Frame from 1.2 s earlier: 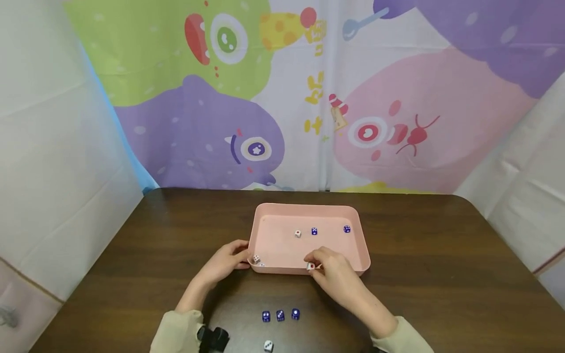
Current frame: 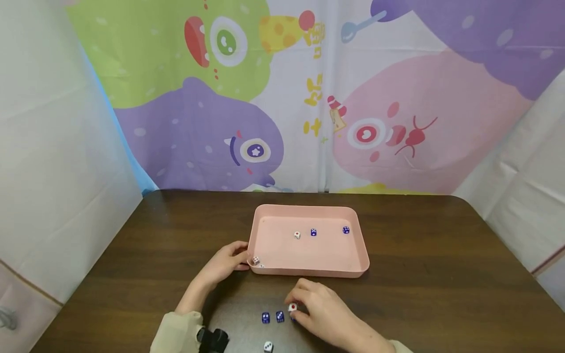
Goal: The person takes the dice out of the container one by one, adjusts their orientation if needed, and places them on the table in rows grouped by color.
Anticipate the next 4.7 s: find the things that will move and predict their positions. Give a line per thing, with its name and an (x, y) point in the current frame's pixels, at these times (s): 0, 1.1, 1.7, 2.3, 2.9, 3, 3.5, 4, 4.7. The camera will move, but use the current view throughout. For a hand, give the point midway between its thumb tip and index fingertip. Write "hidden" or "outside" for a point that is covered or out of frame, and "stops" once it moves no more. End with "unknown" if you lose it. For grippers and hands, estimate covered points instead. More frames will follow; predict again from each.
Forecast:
white die: (292, 308) (285, 341) stops
right hand: (286, 301) (282, 334) (281, 337) (277, 325) (276, 279) (276, 270) (272, 259) (266, 261) (259, 266)

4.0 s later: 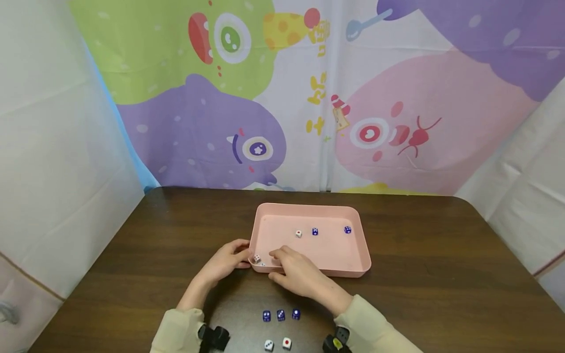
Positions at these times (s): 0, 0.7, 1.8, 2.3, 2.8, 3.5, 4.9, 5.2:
white die: (262, 264) hidden hidden (273, 264) (275, 262) (284, 267) (301, 306) (302, 317)
right hand: (268, 259) (261, 265) (262, 266) (266, 262) (270, 260) (278, 265) (293, 302) (295, 311)

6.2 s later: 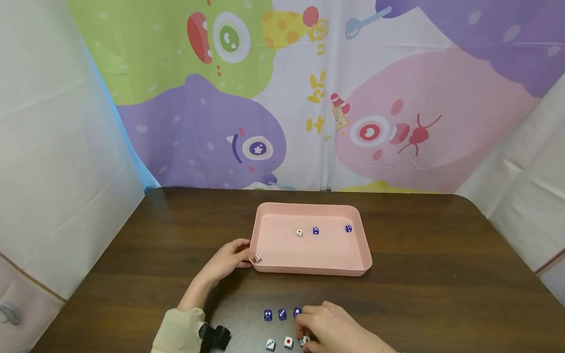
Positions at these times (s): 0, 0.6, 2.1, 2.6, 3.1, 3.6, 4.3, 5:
right hand: (299, 332) (299, 332) (290, 320) (282, 274) (267, 263) (261, 260) (255, 265) (257, 266)

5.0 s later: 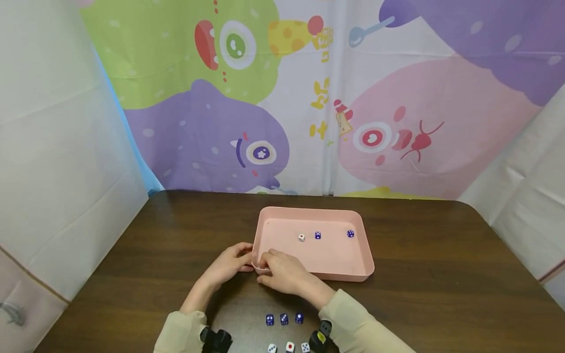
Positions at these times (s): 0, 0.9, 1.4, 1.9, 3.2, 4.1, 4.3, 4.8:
white die: hidden (275, 264) (280, 265) (289, 282) (319, 322) (322, 344) stops
right hand: (260, 269) (269, 262) (274, 263) (282, 278) (314, 315) (318, 337) stops

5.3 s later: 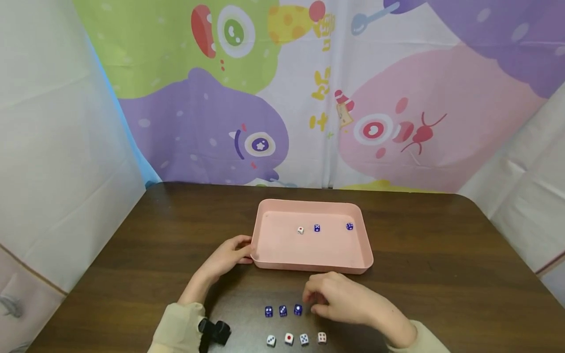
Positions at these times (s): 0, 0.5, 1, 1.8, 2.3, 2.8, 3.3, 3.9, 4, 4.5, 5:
white die: (300, 229) (300, 229) (300, 229) (300, 229) (300, 230) (301, 231) (304, 238) (306, 242) (307, 244) (314, 247) (324, 255)
right hand: (306, 300) (300, 274) (295, 253) (292, 232) (294, 229) (294, 232) (298, 237) (299, 240) (300, 240) (308, 245) (319, 251)

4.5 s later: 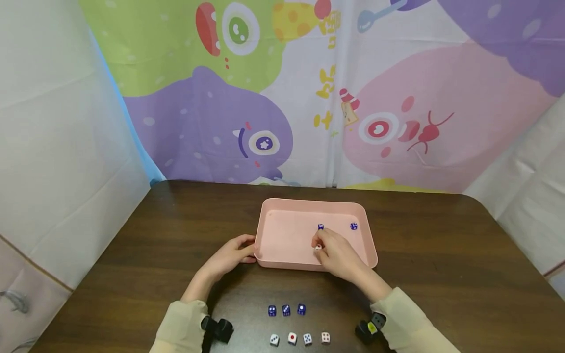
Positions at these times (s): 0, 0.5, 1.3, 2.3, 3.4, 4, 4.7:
white die: (318, 247) (328, 255) (337, 276) (343, 318) (347, 337) stops
right hand: (311, 245) (323, 251) (328, 270) (335, 312) (342, 331) (339, 327) (340, 275)

